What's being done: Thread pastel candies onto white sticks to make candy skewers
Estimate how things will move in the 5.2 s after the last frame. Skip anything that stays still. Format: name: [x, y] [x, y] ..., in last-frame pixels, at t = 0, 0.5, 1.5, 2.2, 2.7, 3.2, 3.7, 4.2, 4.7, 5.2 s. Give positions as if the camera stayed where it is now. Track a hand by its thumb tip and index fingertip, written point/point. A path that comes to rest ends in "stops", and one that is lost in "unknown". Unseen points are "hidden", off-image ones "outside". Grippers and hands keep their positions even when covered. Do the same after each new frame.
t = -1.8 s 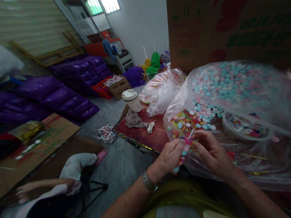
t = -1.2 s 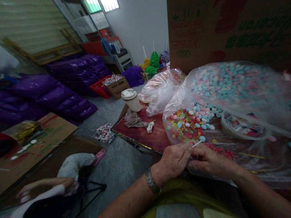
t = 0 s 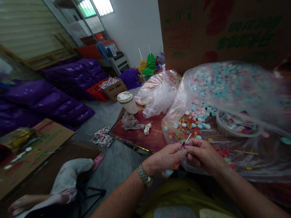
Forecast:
pastel candy skewer: [178, 155] [193, 165] [185, 156] [190, 170] [180, 163] [170, 155] [176, 154] [178, 156] [181, 157] [181, 159]
gold twist tie: hidden hidden hidden hidden hidden hidden [179, 140] [183, 142] [186, 145] [187, 147]
left hand: [190, 152]/[187, 159] [200, 175]/[196, 174] [191, 146]/[189, 147] [196, 160]/[195, 159] unknown
right hand: [184, 147]/[188, 153] [200, 171]/[195, 170] [221, 128]/[226, 130] unknown

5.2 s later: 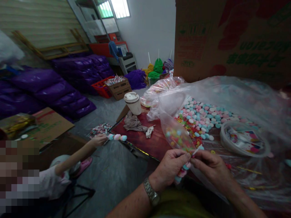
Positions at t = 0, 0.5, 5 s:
pastel candy skewer: [117, 137] [117, 137] [89, 163]
left hand: [191, 153]/[190, 163] [192, 153]/[191, 158] [103, 163]/[97, 156]
right hand: [190, 160]/[188, 160] [200, 154]/[197, 148] [208, 186]/[204, 178]

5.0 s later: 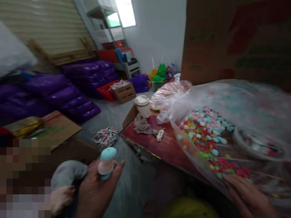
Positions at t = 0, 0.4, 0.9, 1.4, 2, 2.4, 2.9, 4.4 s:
pastel candy skewer: [107, 164] [209, 142] [212, 147] [212, 147] [212, 147] [212, 147] [212, 147] [246, 159]
clear printed candy wrapper: hidden hidden hidden hidden [217, 182] [212, 172] [220, 176] [210, 152]
left hand: [123, 164]/[115, 157] [223, 142]/[220, 148] [222, 159]/[216, 157] [214, 172]/[213, 172] [222, 160]/[223, 169] [208, 166]/[210, 166] [218, 177]/[216, 180] [199, 154]/[201, 156]
right hand: [231, 192]/[224, 183] [268, 166]/[258, 165] [264, 140]/[258, 136] [257, 141]/[259, 141] [229, 173]/[221, 170] [243, 150]/[237, 137] [224, 175]/[223, 178] [282, 179]/[268, 170]

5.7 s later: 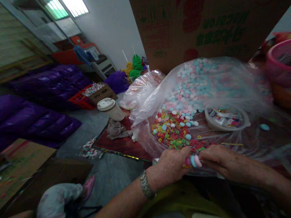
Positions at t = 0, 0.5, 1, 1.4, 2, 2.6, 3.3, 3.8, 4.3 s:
pastel candy skewer: [192, 161] [188, 159] [183, 156] [185, 157] [187, 156] [171, 149] [168, 135] [163, 138] [177, 151]
clear printed candy wrapper: [175, 160] [182, 160] [178, 156] [181, 157] [185, 156] [166, 145] [166, 133] [161, 137] [176, 151]
left hand: [191, 169]/[190, 154] [189, 176]/[181, 165] [183, 159]/[173, 154] [179, 152]/[176, 153] [190, 157]/[186, 153] [152, 118]/[155, 123] [175, 126]/[172, 136] [177, 137]/[195, 148] [180, 152]/[181, 154]
right hand: [201, 162]/[206, 169] [206, 156]/[205, 160] [205, 156]/[212, 167] [205, 159]/[213, 170] [204, 158]/[205, 167] [190, 164]/[194, 177] [182, 155]/[179, 161] [181, 150]/[179, 156] [194, 145]/[201, 154]

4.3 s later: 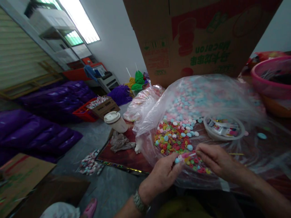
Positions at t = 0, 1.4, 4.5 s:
pastel candy skewer: [180, 160] [175, 184] [174, 165]
clear printed candy wrapper: [179, 160] [174, 185] [174, 168]
left hand: [183, 161]/[184, 164] [193, 170]/[192, 178] [175, 149]/[173, 151]
right hand: [195, 153]/[203, 162] [194, 169]/[187, 168] [229, 116]/[225, 113]

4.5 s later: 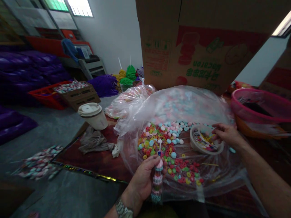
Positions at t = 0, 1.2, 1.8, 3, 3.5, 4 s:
pastel candy skewer: [158, 176] [164, 165] [162, 186] hidden hidden [141, 146]
clear printed candy wrapper: [157, 180] hidden [161, 188] hidden hidden [141, 143]
gold twist tie: [212, 136] [169, 154] [171, 174] hidden hidden hidden
left hand: [162, 159]/[159, 160] [170, 159]/[171, 163] [171, 174]/[171, 176] unknown
right hand: [213, 131]/[210, 127] [170, 160]/[163, 146] [169, 177]/[164, 170] unknown

